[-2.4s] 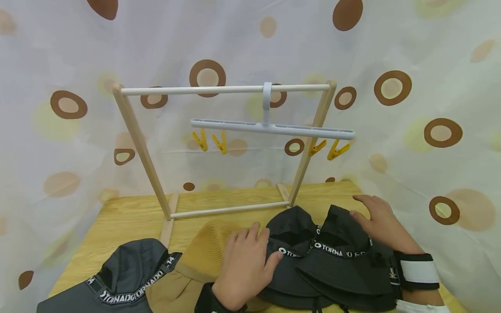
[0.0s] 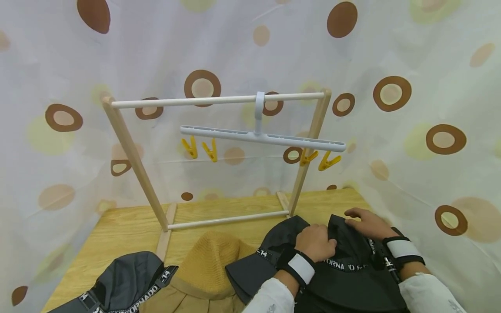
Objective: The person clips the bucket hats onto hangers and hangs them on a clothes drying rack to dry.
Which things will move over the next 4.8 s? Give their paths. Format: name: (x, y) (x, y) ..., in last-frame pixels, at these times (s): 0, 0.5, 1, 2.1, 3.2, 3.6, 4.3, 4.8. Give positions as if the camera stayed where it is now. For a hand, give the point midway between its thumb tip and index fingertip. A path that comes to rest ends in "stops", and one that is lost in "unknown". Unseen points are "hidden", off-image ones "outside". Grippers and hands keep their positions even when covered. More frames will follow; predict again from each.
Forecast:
black bucket hat with lettered band: (354, 263) (355, 264) (354, 265) (352, 260) (303, 256) (298, 262) stops
left hand: (334, 235) (339, 236) (343, 239) (334, 218) (291, 198) (285, 201) (292, 208) (297, 218)
right hand: (347, 215) (341, 217) (343, 219) (357, 206) (321, 208) (319, 210) (309, 209) (305, 208)

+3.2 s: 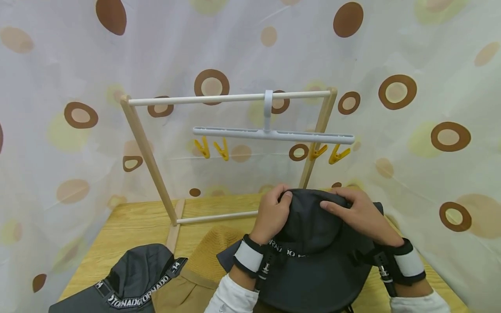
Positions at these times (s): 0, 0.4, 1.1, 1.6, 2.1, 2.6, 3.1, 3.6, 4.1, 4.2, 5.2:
black bucket hat with lettered band: (309, 249) (304, 253) (305, 255) (307, 253) (305, 256) (300, 257) (300, 256) (306, 244) (324, 224) (329, 224) (336, 225)
left hand: (297, 193) (292, 195) (299, 202) (303, 211) (301, 212) (300, 214) (299, 213) (307, 193) (329, 178) (335, 179) (336, 180)
right hand: (327, 203) (325, 205) (315, 203) (311, 202) (334, 171) (334, 154) (338, 146) (342, 146) (344, 144) (343, 143) (341, 150)

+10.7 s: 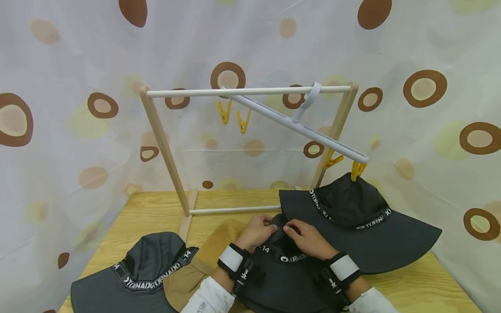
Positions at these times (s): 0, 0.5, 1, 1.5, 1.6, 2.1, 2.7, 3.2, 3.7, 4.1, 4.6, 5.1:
black bucket hat with lettered band: (288, 265) (280, 262) (272, 261) (265, 252) (266, 251) (260, 244) hidden hidden (241, 272) (248, 269) (275, 257) (280, 265)
left hand: (283, 222) (279, 220) (277, 216) (266, 206) (263, 203) (253, 194) (254, 188) (253, 190) (254, 196) (254, 195) (258, 187) (278, 191)
right hand: (288, 225) (289, 221) (294, 217) (300, 225) (299, 225) (300, 214) (301, 199) (287, 195) (282, 196) (279, 204) (295, 199) (293, 201)

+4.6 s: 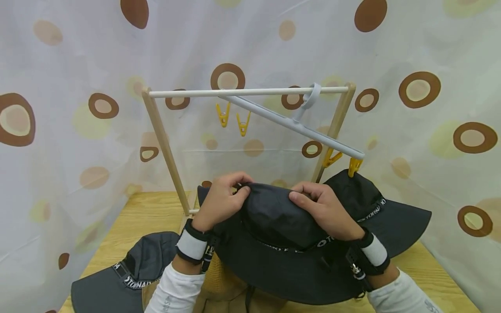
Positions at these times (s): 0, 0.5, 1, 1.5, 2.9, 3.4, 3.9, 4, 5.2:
black bucket hat with lettered band: (283, 242) (286, 249) (288, 252) (288, 246) (289, 240) (303, 235) (313, 230) (312, 230) (325, 222)
left hand: (259, 186) (278, 190) (278, 202) (275, 203) (280, 204) (298, 191) (314, 182) (316, 182) (323, 169)
right hand: (294, 197) (293, 199) (293, 203) (313, 177) (342, 151) (342, 148) (343, 148) (342, 148) (333, 150)

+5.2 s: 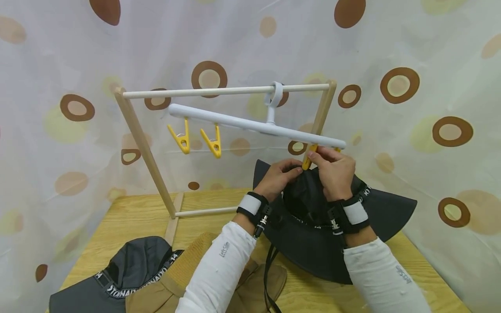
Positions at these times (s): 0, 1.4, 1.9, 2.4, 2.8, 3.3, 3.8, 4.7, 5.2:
black bucket hat with lettered band: (309, 221) (304, 216) (304, 213) (299, 217) (292, 220) stops
tan bucket hat: (207, 278) (207, 278) (207, 278) (207, 278) (207, 278) (207, 278) (207, 278) (189, 286) (189, 285)
left hand: (307, 167) (303, 163) (292, 167) (260, 178) (233, 193) (208, 222) (196, 230) (204, 236) (203, 233)
right hand: (316, 148) (313, 151) (315, 153) (310, 160) (307, 165) (266, 187) (225, 218) (223, 234) (225, 231)

